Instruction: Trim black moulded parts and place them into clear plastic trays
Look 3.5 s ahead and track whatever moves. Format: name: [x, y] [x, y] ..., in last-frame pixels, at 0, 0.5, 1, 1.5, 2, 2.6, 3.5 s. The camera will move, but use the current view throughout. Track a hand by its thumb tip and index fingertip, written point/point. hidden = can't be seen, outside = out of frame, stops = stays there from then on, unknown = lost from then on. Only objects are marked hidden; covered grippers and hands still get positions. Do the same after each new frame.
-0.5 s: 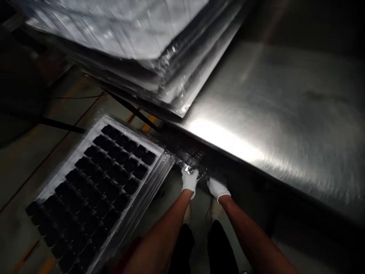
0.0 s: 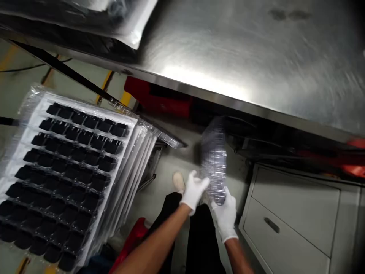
stack of clear plastic trays: [215, 162] [231, 182] [228, 186] [233, 188] [222, 180] [228, 195] [236, 220]
left hand: [204, 174]/[194, 170] [235, 212]/[227, 207] [232, 226]/[220, 205] [234, 231]/[230, 215] [219, 226]/[208, 200] unknown
right hand: [214, 198]/[221, 188] [238, 217]/[235, 227] [224, 222]/[226, 231] [230, 226]/[224, 223] [214, 218]/[211, 216] unknown

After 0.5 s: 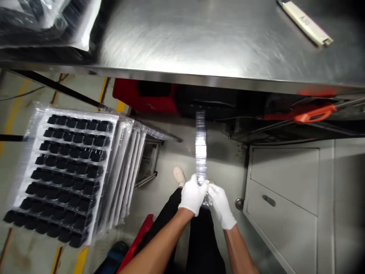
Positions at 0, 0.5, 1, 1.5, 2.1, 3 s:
stack of clear plastic trays: [201, 156] [200, 160] [199, 159] [193, 155] [199, 168] [208, 188]
left hand: [206, 181]/[201, 179] [206, 194]/[197, 179] [201, 194]/[200, 183] [192, 194]/[184, 175] unknown
right hand: [207, 184]/[207, 193] [198, 191]/[201, 199] [197, 190]/[195, 190] [185, 187]/[186, 187] unknown

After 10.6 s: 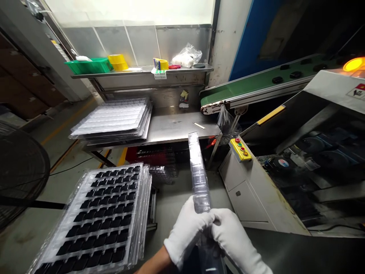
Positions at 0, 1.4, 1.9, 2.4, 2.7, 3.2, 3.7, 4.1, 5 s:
stack of clear plastic trays: [201, 194] [207, 205] [207, 208] [214, 198] [219, 195] [208, 197] [218, 196] [217, 198] [237, 210]
left hand: [213, 220]/[208, 206] [220, 225]/[214, 214] [204, 235]/[206, 213] [223, 233]/[218, 215] [229, 223]/[224, 208] [207, 195]/[203, 185] [231, 234]/[228, 225] [238, 269]/[239, 258] [255, 267]/[259, 269]
right hand: [204, 224]/[209, 232] [210, 232]/[219, 249] [210, 224]/[224, 242] [219, 225]/[220, 212] [221, 218]/[225, 204] [216, 227]/[220, 236] [217, 237]/[216, 241] [223, 241]/[224, 244] outside/[265, 262]

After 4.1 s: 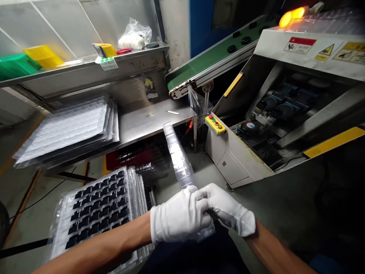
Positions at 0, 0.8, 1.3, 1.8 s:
stack of clear plastic trays: [185, 175] [190, 178] [192, 181] [202, 179]
left hand: [208, 225]/[208, 216] [211, 218]/[206, 219] [206, 197]/[206, 211] [193, 188]/[192, 197]
right hand: [194, 209]/[195, 211] [219, 225]/[215, 211] [220, 197]/[230, 190] [213, 170]/[213, 167]

